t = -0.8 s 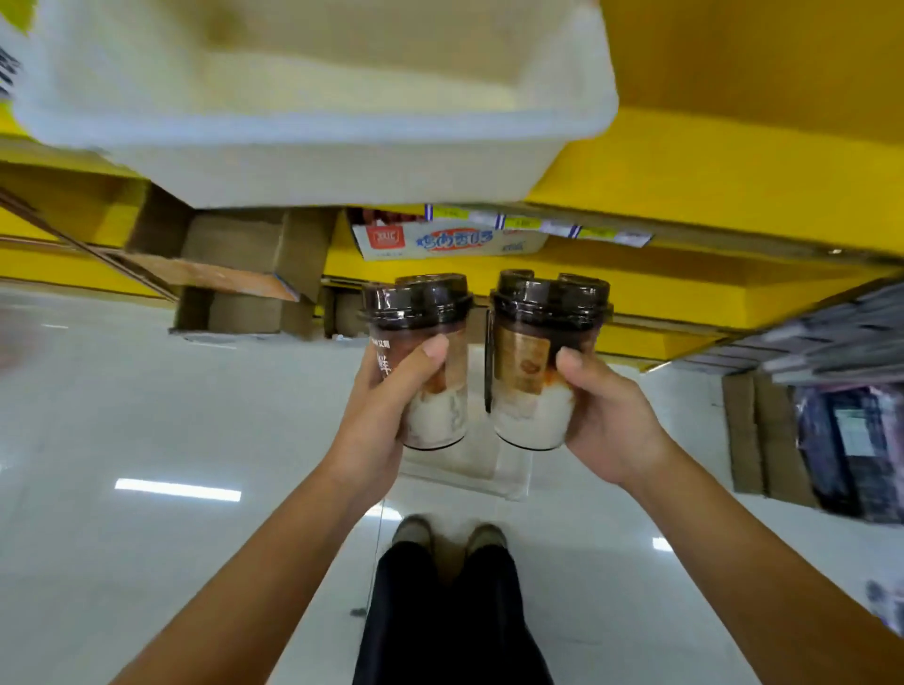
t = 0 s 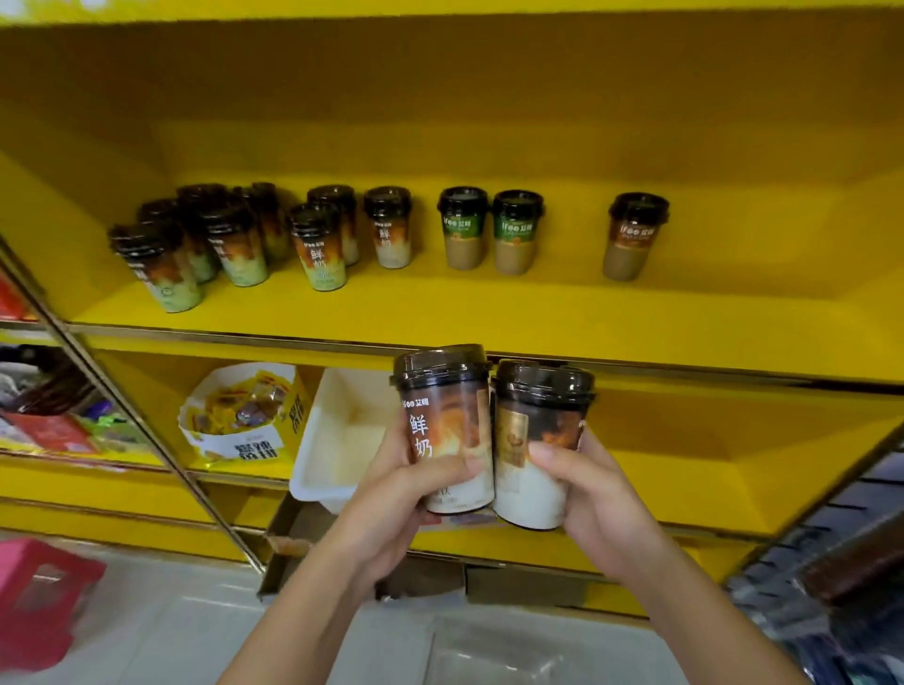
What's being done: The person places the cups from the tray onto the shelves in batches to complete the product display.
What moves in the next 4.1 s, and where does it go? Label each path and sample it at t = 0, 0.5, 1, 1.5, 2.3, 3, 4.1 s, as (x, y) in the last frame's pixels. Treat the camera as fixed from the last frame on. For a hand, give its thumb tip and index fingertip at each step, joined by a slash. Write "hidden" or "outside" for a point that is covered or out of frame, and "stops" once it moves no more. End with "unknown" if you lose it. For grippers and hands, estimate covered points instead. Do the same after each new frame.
brown and white drink cup with black lid: (446, 428) (357, 351) (301, 273) (343, 262) (345, 268) (345, 268) (316, 248)
brown and white drink cup with black lid: (538, 442) (437, 354) (362, 281) (402, 267) (407, 268) (405, 268) (376, 252)
brown and green drink cup with black lid: (319, 247) (319, 247) (319, 247) (319, 247) (324, 245) (225, 275) (225, 279)
left hand: (479, 479)/(459, 408) (388, 378)/(369, 330) (323, 297)/(303, 256) (365, 292)/(338, 242) (337, 265)/(313, 237) (233, 289)/(212, 261) (338, 271)/(299, 243)
right hand: (520, 464)/(517, 412) (404, 378)/(435, 321) (328, 300)/(376, 257) (366, 286)/(421, 246) (369, 292)/(425, 252) (367, 287)/(416, 253) (344, 271)/(392, 243)

